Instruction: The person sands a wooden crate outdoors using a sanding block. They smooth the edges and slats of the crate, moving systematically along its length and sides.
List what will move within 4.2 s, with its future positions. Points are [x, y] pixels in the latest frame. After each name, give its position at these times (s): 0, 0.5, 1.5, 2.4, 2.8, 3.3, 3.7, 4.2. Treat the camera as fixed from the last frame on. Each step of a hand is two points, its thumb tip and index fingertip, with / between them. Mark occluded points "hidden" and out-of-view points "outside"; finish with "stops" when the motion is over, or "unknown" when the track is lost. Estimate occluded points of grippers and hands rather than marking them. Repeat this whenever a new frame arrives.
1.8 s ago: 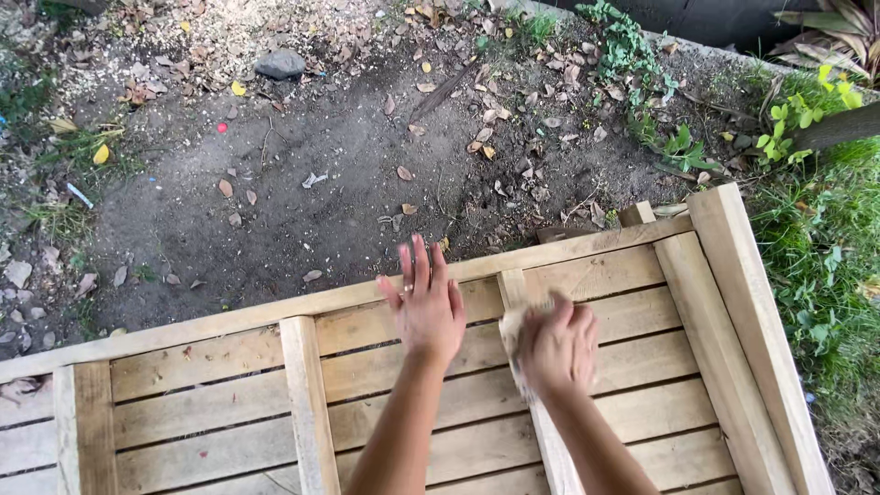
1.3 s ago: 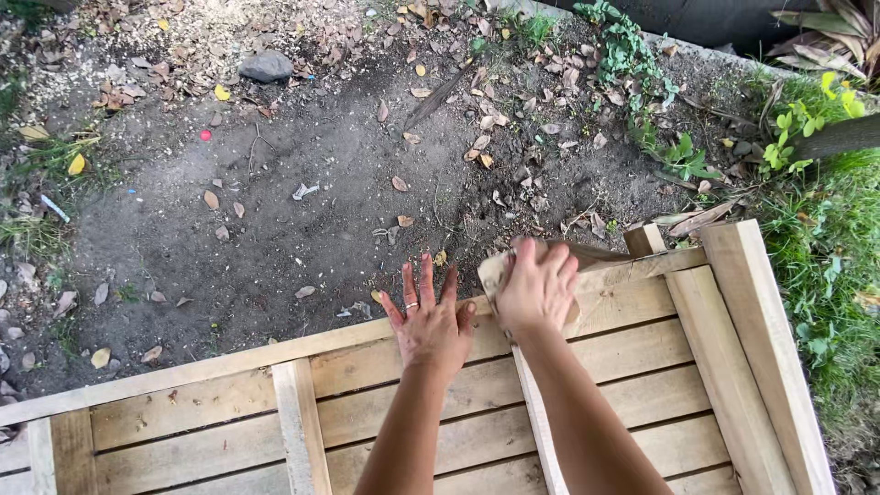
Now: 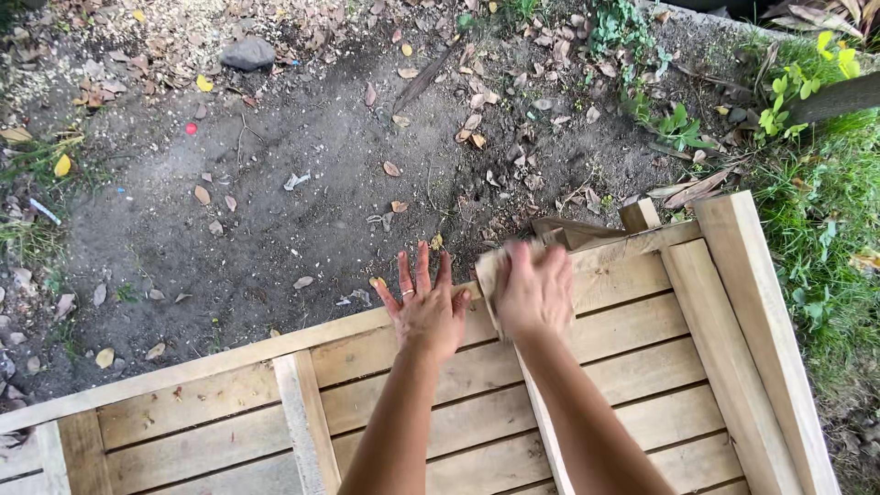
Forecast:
folded sheet of sandpaper with printed backing: [503, 285] [512, 360] outside [698, 469] [690, 462] outside outside [673, 461]
left hand: [467, 292]/[443, 257] [465, 283]/[439, 244] [550, 469]/[541, 477] [491, 477]/[484, 438] [481, 472]/[476, 436] [472, 476]/[466, 444] [477, 463]/[451, 439] [470, 465]/[449, 441]
right hand: [515, 279]/[520, 255] [518, 330]/[535, 295] outside/[599, 486] outside/[664, 471] outside/[677, 460] outside outside/[570, 489] outside/[628, 463]

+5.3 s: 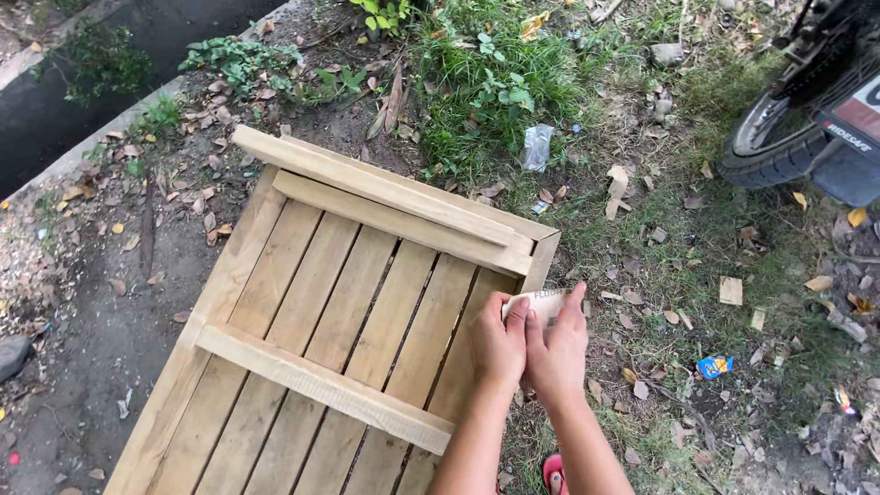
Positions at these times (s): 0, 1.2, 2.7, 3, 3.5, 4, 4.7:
folded sheet of sandpaper with printed backing: [539, 308] [527, 346] [502, 347] [519, 257] [478, 363] [505, 317] [500, 317]
left hand: [527, 300]/[519, 304] [503, 240]/[494, 233] [488, 235]/[484, 238] [488, 219]/[485, 203] [487, 225]/[479, 193] [492, 229]/[483, 195] [492, 235]/[482, 197]
right hand: [534, 314]/[590, 286] [550, 312]/[552, 319] [507, 301]/[539, 267] [524, 233]/[573, 197] [499, 326]/[539, 300] [525, 269]/[571, 247] [521, 278]/[563, 254]

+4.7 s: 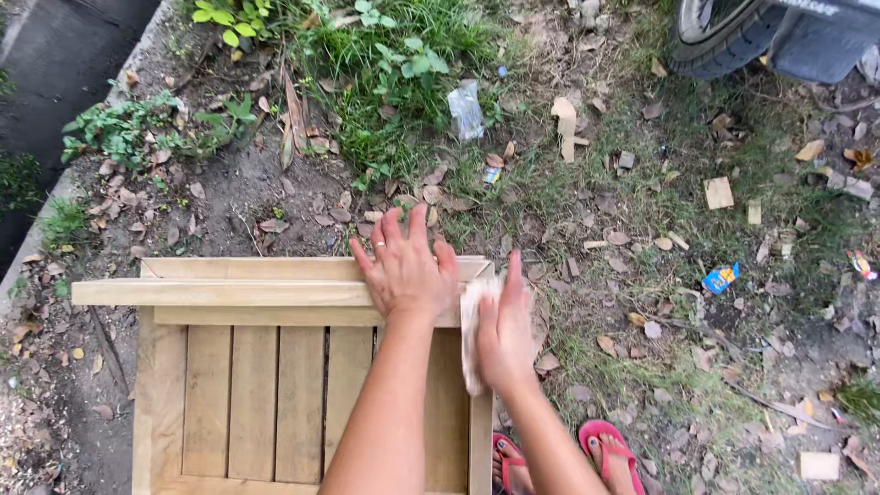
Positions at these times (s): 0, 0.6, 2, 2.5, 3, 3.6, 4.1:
folded sheet of sandpaper with printed backing: [478, 333] [479, 287] [474, 423] [491, 334] [495, 302] [490, 307] [505, 454]
left hand: [441, 248]/[417, 209] [441, 249]/[416, 208] [444, 233]/[422, 184] unknown
right hand: [487, 284]/[524, 241] [486, 281]/[519, 240] [485, 352]/[516, 307] [502, 313]/[529, 275] [498, 284]/[530, 245] [492, 285]/[529, 244] [517, 399]/[531, 359]

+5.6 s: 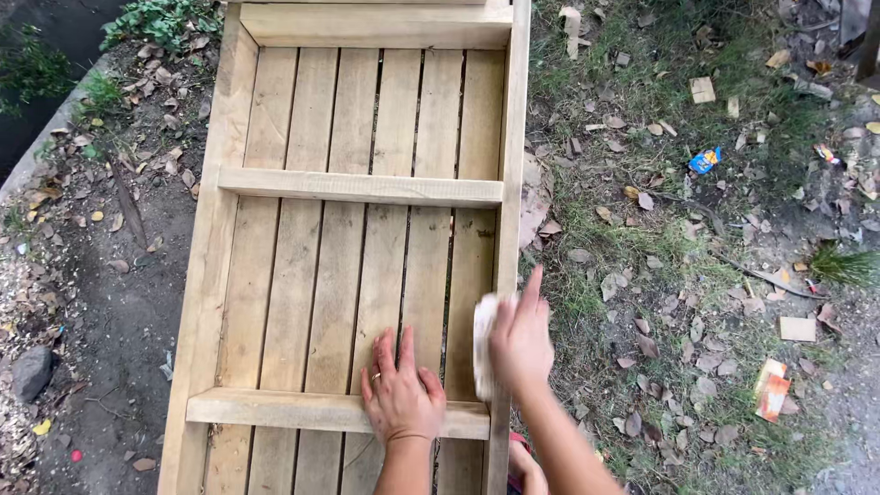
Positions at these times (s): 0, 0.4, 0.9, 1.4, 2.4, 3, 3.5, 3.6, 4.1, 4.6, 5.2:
folded sheet of sandpaper with printed backing: [488, 346] [493, 263] [487, 336] [491, 405] [488, 437] [506, 186] [500, 228] [506, 208] [500, 275] [475, 459] [487, 390]
left hand: [422, 372]/[406, 327] [424, 377]/[409, 330] [426, 376]/[410, 330] [429, 375]/[410, 331] [428, 377]/[411, 334] [431, 381]/[414, 335] [429, 363]/[404, 318] [430, 364]/[405, 320] [426, 373]/[404, 326] [425, 373]/[405, 323] [435, 332]/[403, 283]
right hand: [506, 298]/[545, 265] [510, 228]/[548, 201] [506, 287]/[544, 258] [514, 345]/[540, 315] [507, 365]/[538, 330] [516, 137]/[549, 112] [516, 187]/[546, 163] [516, 170]/[545, 147] [512, 206]/[535, 180] [501, 406]/[530, 371] [502, 348]/[545, 312]

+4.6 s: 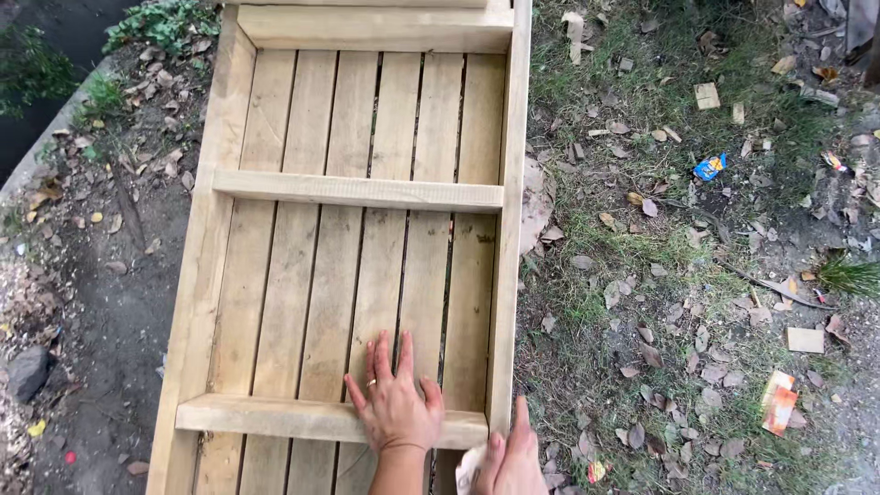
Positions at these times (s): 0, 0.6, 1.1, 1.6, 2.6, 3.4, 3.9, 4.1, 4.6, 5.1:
folded sheet of sandpaper with printed backing: [473, 470] [486, 399] [482, 409] outside [487, 400] [479, 486] [492, 389] outside [495, 349] [498, 340]
left hand: [423, 380]/[403, 328] [433, 338]/[402, 288] outside/[420, 486] outside/[429, 488] outside/[424, 478] outside/[419, 480] outside/[419, 484] outside/[420, 483] outside/[421, 485] outside
right hand: [500, 416]/[530, 380] [502, 356]/[546, 320] [503, 368]/[546, 336] outside [505, 365]/[546, 331] [500, 442]/[537, 400] [507, 347]/[552, 310] [492, 485]/[534, 434] [509, 312]/[547, 273] [514, 309]/[545, 277]

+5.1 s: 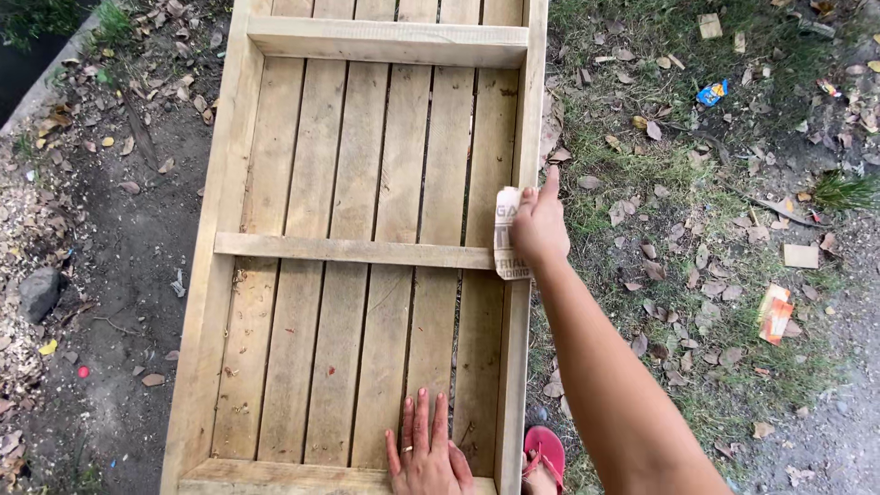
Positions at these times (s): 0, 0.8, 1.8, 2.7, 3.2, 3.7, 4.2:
folded sheet of sandpaper with printed backing: [512, 234] [508, 269] outside outside outside outside outside
left hand: [448, 446]/[437, 392] [448, 447]/[437, 392] outside outside outside stops
right hand: [528, 198]/[557, 171] [523, 220]/[550, 198] outside [508, 447]/[534, 406] outside/[528, 480] outside/[545, 471] [509, 463]/[539, 419]

